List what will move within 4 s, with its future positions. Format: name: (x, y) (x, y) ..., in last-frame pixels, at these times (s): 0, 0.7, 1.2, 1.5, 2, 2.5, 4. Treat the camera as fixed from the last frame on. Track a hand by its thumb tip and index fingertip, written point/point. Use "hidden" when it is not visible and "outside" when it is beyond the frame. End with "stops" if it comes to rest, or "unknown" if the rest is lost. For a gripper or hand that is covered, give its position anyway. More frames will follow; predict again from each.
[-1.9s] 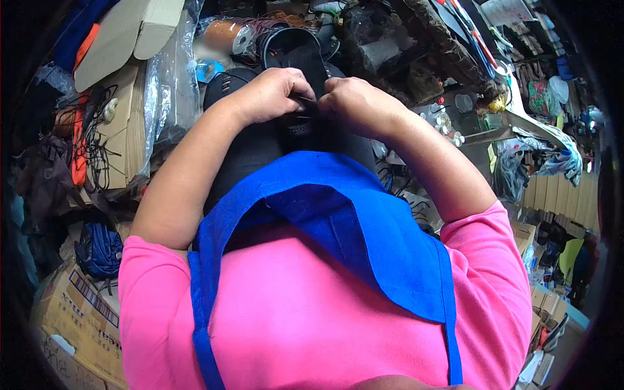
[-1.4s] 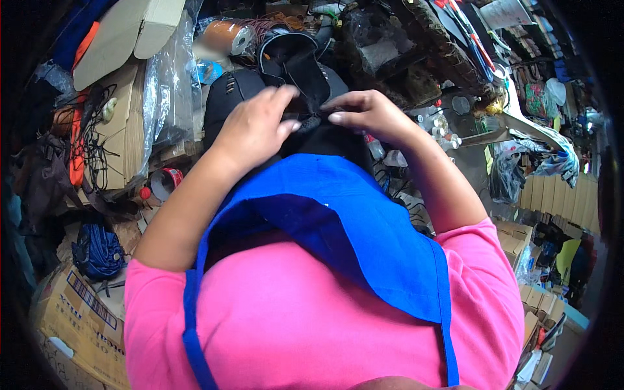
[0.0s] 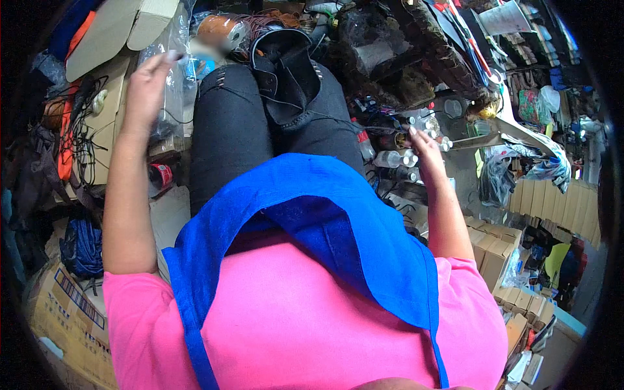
black leather shoe: (287, 80) (290, 78) (283, 78) (283, 78) (283, 78) (288, 79) (303, 74)
black stitching thread: (317, 114) (311, 110) (318, 110) (315, 106) (302, 108) (282, 100) (282, 100)
left hand: (175, 54)/(182, 55) (277, 118)/(278, 103) (236, 48)/(267, 61) (233, 53)/(238, 91) (197, 117)/(206, 111) (261, 51)/(237, 51) (306, 129)/(293, 116)
right hand: (413, 126)/(405, 126) (334, 107)/(336, 93) (364, 108)/(369, 112) (388, 67)/(387, 88) (382, 102)/(373, 104) (309, 101)/(308, 80) (322, 113)/(337, 117)

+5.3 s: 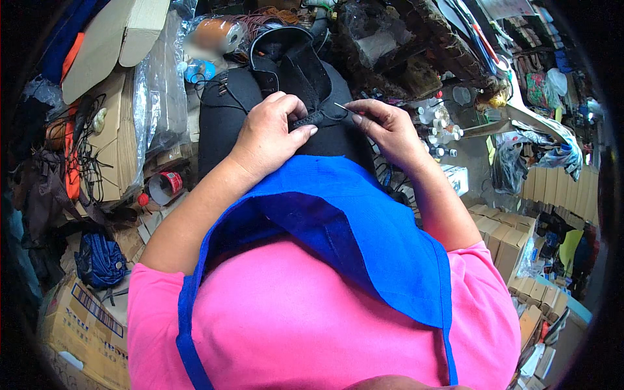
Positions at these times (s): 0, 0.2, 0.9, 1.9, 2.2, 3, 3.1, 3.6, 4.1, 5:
black stitching thread: (331, 119) (333, 118) (329, 112) (326, 113) (328, 113) (290, 112) (289, 117) (317, 108) (321, 110) (320, 112)
metal sewing needle: (342, 107) (341, 106) (331, 105) (324, 103) (325, 105) hidden hidden hidden hidden hidden
left hand: (307, 131)/(298, 116) (310, 128)/(299, 116) (293, 100)/(313, 92) (298, 104)/(310, 94) (300, 104)/(312, 95) (260, 88)/(284, 76) (257, 106)/(279, 92) (284, 112)/(293, 104) (284, 109)/(297, 104) (291, 111)/(298, 105)
right hand: (355, 121)/(348, 107) (355, 119)/(348, 107) (347, 114)/(339, 102) (338, 109)/(329, 101) (346, 110)/(335, 106) (336, 115)/(328, 107) (337, 119)/(326, 109) (344, 117)/(327, 108) stops

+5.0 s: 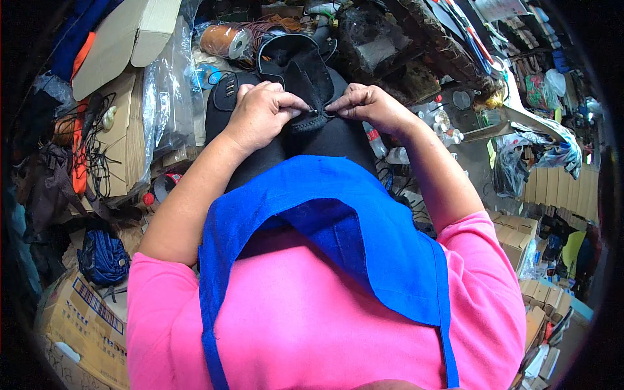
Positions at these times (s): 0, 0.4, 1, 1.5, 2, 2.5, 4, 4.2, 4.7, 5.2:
black leather shoe: (300, 82) (302, 81) (299, 80) (298, 77) (297, 75) (298, 72) (292, 78) (292, 78) (292, 78) (300, 60)
black stitching thread: (322, 114) (320, 115) (316, 111) (327, 109) (337, 121) (340, 106) (321, 102) (324, 106) (313, 108) (331, 106)
metal sewing needle: (313, 111) (308, 113) (321, 106) (331, 101) (336, 111) (336, 111) hidden hidden hidden (332, 94)
left hand: (294, 113)/(301, 108) (294, 116)/(302, 109) (305, 117)/(300, 109) (291, 107)/(289, 104) (298, 113)/(301, 108) (323, 120)/(301, 113) (236, 78)/(239, 80) (270, 132)/(263, 135) (64, 163)/(59, 164) (308, 100)/(321, 83)
right hand: (342, 116)/(329, 110) (341, 119)/(329, 110) (325, 113)/(324, 108) (339, 105)/(343, 105) (357, 126)/(361, 126) (359, 103)/(365, 101) (397, 42)/(379, 43) (362, 99)/(360, 106) (470, 154)/(470, 150) (346, 102)/(341, 94)

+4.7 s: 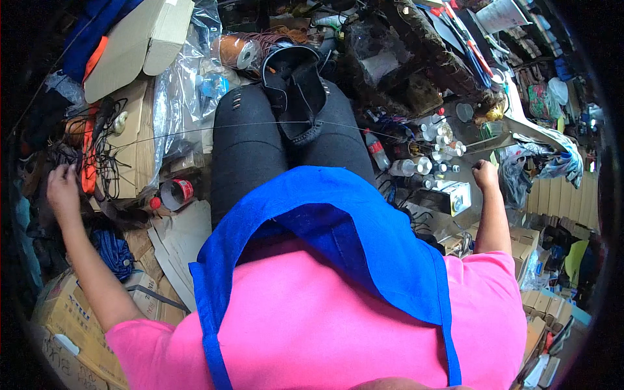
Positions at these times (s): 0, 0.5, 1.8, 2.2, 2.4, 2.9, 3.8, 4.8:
black leather shoe: (296, 93) (305, 77) (303, 82) (304, 85) (305, 87) (302, 82) (290, 96) (290, 96)
black stitching thread: (317, 122) (336, 121) (327, 122) (325, 125) (324, 127) (320, 127) (311, 128) (301, 113)
metal sewing needle: hidden (335, 109) (329, 117) (326, 123) hidden hidden hidden hidden
left hand: (73, 162)/(68, 162) (312, 114)/(325, 98) (313, 120)/(315, 116) (309, 122)/(315, 118) (305, 128)/(318, 121) (305, 130)/(317, 118) (236, 124)/(225, 129) (189, 74)/(184, 107)
right hand: (471, 166)/(471, 163) (349, 116)/(345, 108) (338, 121)/(336, 115) (332, 128)/(331, 124) (337, 135)/(329, 126) (336, 129)/(330, 128) (364, 118)/(374, 121) (401, 71)/(406, 107)

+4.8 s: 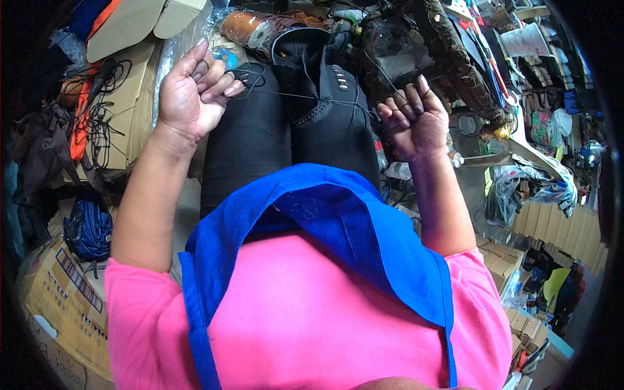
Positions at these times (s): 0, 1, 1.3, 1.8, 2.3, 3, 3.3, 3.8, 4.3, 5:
black leather shoe: (305, 78) (316, 84) (319, 81) (327, 73) (323, 74) (323, 79) (321, 79) (325, 80) (319, 87) (322, 86)
black stitching thread: (320, 99) (304, 109) (322, 112) (353, 67) (369, 89) (342, 117) (337, 116) (351, 127) (321, 109) (342, 119)
metal sewing needle: hidden hidden hidden hidden (373, 126) (348, 115) hidden hidden hidden (327, 114)
left hand: (204, 39)/(193, 74) (311, 147)/(305, 134) (314, 145)/(307, 129) (330, 112)/(329, 103) (337, 108)/(337, 101) (332, 109)/(339, 107) (330, 110)/(340, 107) (325, 115)/(342, 108) (283, 101)/(313, 88) (299, 114)/(315, 110)
right hand: (424, 76)/(424, 112) (330, 116)/(349, 121) (418, 104)/(413, 105) (346, 124)/(354, 120) (381, 140)/(387, 140) (361, 125)/(355, 115) (356, 119)/(350, 110) (362, 125)/(350, 115) (355, 131)/(347, 120) (364, 122)/(344, 115)

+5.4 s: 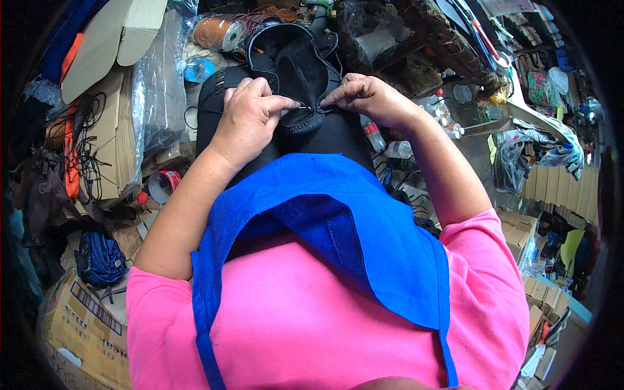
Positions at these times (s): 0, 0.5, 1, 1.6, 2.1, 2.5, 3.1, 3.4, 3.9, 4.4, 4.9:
black stitching thread: (321, 110) (316, 110) (318, 112) (315, 92) (324, 104) (338, 114) (338, 103) (331, 111) (342, 124) (352, 114) hidden
left hand: (277, 113)/(291, 107) (282, 119)/(296, 111) (286, 111)/(297, 105) (303, 115)/(300, 107) (290, 109)/(289, 103) (291, 115)/(293, 107) (287, 117)/(289, 111) (295, 117)/(293, 108) (320, 116)/(299, 107) (321, 112)/(299, 107) (287, 110)/(293, 106)
right hand: (341, 108)/(324, 105) (338, 118)/(323, 107) (333, 116)/(322, 105) (318, 112)/(318, 105) (335, 118)/(338, 106) (364, 122)/(365, 118) (397, 76)/(407, 63) (349, 117)/(345, 97) (358, 132)/(360, 127) (379, 102)/(380, 104) (338, 110)/(333, 106)

